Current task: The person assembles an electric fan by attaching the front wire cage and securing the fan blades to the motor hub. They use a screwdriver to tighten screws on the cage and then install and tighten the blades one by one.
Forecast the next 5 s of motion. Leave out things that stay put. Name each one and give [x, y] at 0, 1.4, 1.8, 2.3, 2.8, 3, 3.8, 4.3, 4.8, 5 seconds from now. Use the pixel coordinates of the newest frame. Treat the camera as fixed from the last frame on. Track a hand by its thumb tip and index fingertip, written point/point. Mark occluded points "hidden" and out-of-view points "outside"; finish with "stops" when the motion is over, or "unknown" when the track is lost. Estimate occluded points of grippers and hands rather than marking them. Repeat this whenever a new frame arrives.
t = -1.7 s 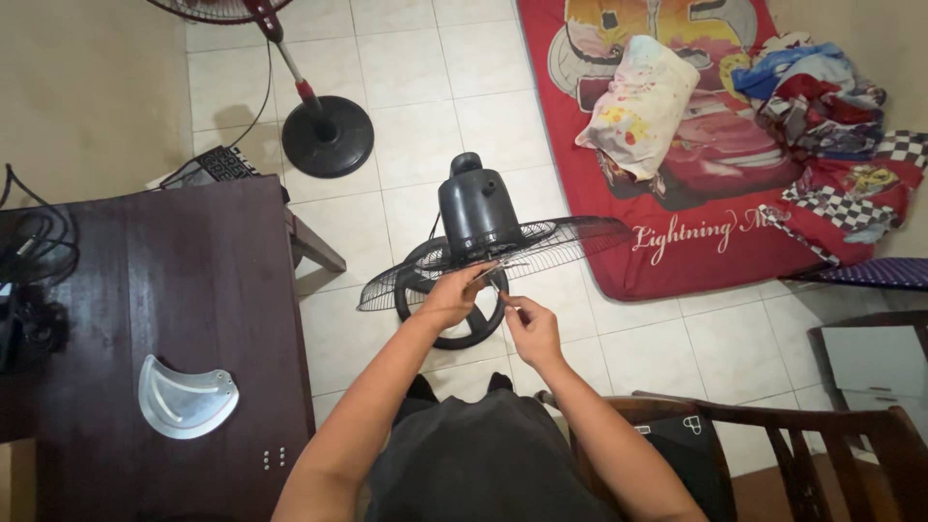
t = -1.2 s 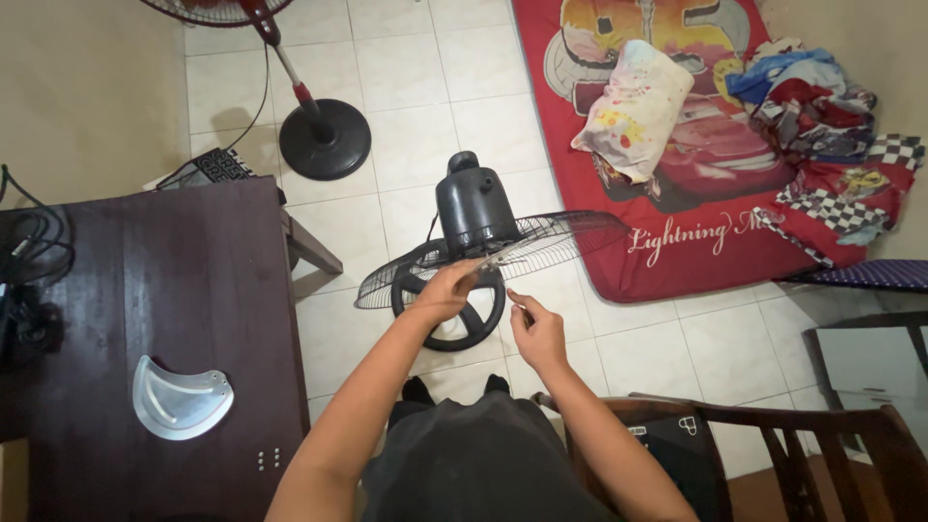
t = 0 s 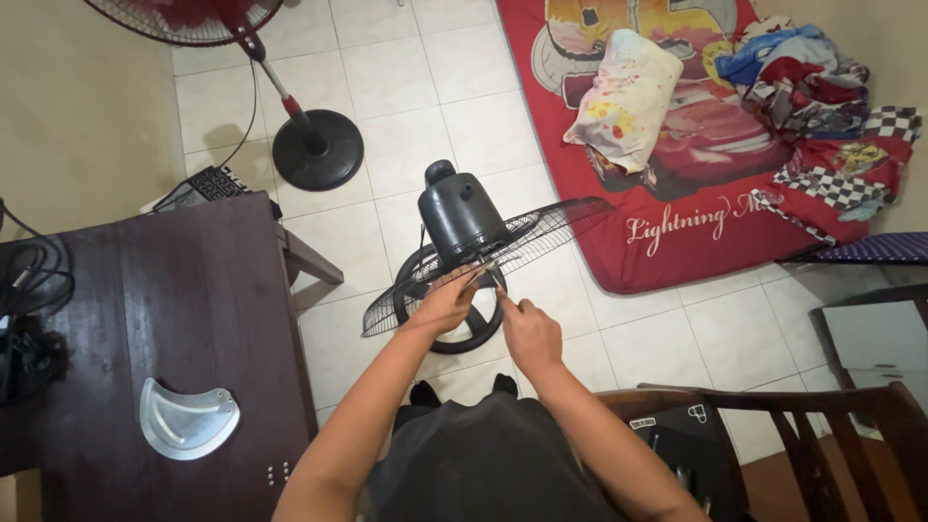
yellow-handled screwdriver: [499, 290] [486, 308] [475, 319] [320, 470] [176, 468] [178, 448] [185, 445] outside outside outside
crescent metal fan blade: [187, 421] [187, 421] [187, 421] [187, 421] [187, 421] [203, 456] [200, 463] outside outside outside
crescent metal fan blade: [471, 273] [421, 318] [470, 318] stops
black standing fan with rear wire cage: [465, 232] [454, 249] [450, 271] stops
left hand: [476, 283]/[483, 265] [400, 336]/[392, 329] [421, 361]/[422, 355] [311, 466]/[316, 479] outside [185, 519]/[183, 520] outside outside outside outside
right hand: [507, 312]/[500, 290] [490, 314]/[490, 277] [475, 323]/[465, 289] [323, 471]/[329, 470] [177, 486]/[183, 472] [175, 472]/[186, 448] [180, 474]/[196, 468] outside outside outside

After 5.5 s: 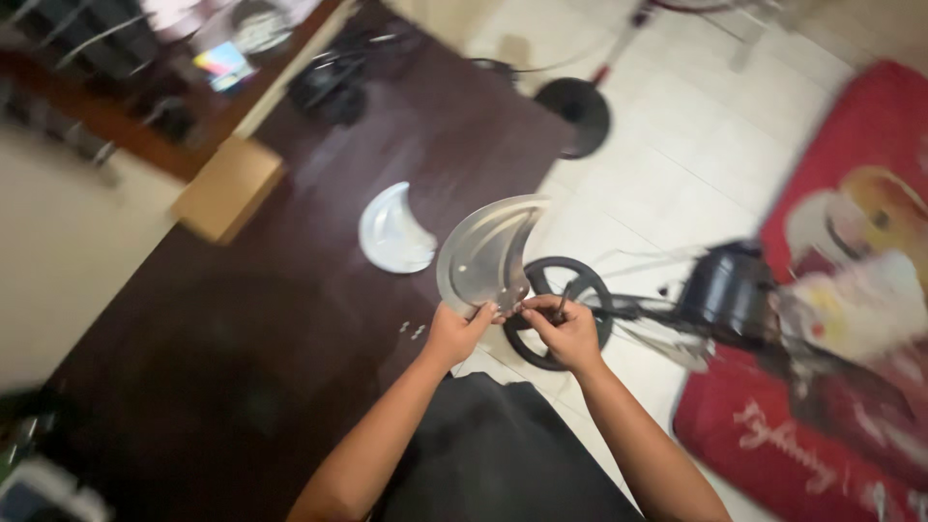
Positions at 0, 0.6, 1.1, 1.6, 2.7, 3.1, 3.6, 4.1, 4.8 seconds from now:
yellow-handled screwdriver: [560, 309] [728, 383] [749, 398] [757, 396] [782, 432] [787, 438] [783, 435] [778, 434] [740, 401]
crescent metal fan blade: [486, 257] [660, 312] [650, 336] [636, 360] [611, 349] [611, 349] [613, 350] [616, 353] [663, 348]
left hand: [492, 305]/[498, 298] [668, 360]/[670, 359] [670, 395]/[669, 378] [633, 358]/[627, 355] [615, 348]/[612, 349] [614, 348]/[613, 349] [614, 348]/[616, 348] [617, 356]/[615, 354] [662, 355]/[674, 346]
right hand: [526, 313]/[525, 305] [682, 372]/[686, 366] [714, 403]/[716, 394] [726, 406]/[722, 396] [789, 458]/[794, 442] [793, 452]/[801, 451] [791, 449]/[796, 445] [785, 448]/[790, 445] [734, 417]/[746, 410]

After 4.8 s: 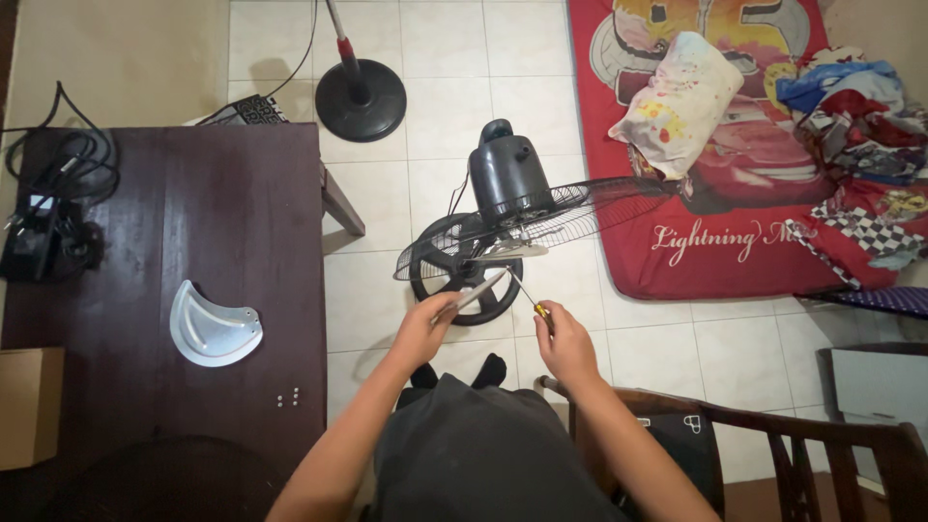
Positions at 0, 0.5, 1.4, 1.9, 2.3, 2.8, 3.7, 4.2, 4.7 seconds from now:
yellow-handled screwdriver: [534, 302] [529, 293] [522, 293] [514, 289] [511, 294] [535, 289] [553, 285] [554, 276] [560, 268]
crescent metal fan blade: [471, 294] [481, 272] [472, 266] [468, 256] [468, 255] [486, 252] [500, 247] [505, 239] [511, 216]
left hand: [454, 311]/[459, 296] [452, 291]/[468, 273] [455, 276]/[459, 268] [453, 267]/[455, 260] [455, 267]/[457, 259] [485, 272]/[490, 252] [521, 252]/[519, 245] [519, 242]/[516, 235] [511, 236]/[505, 231]
right hand: [537, 318]/[543, 305] [528, 304]/[533, 298] [521, 298]/[519, 294] [509, 300]/[514, 299] [518, 299]/[507, 300] [539, 295]/[535, 297] [548, 292]/[562, 287] [548, 279]/[565, 274] [552, 272]/[573, 264]

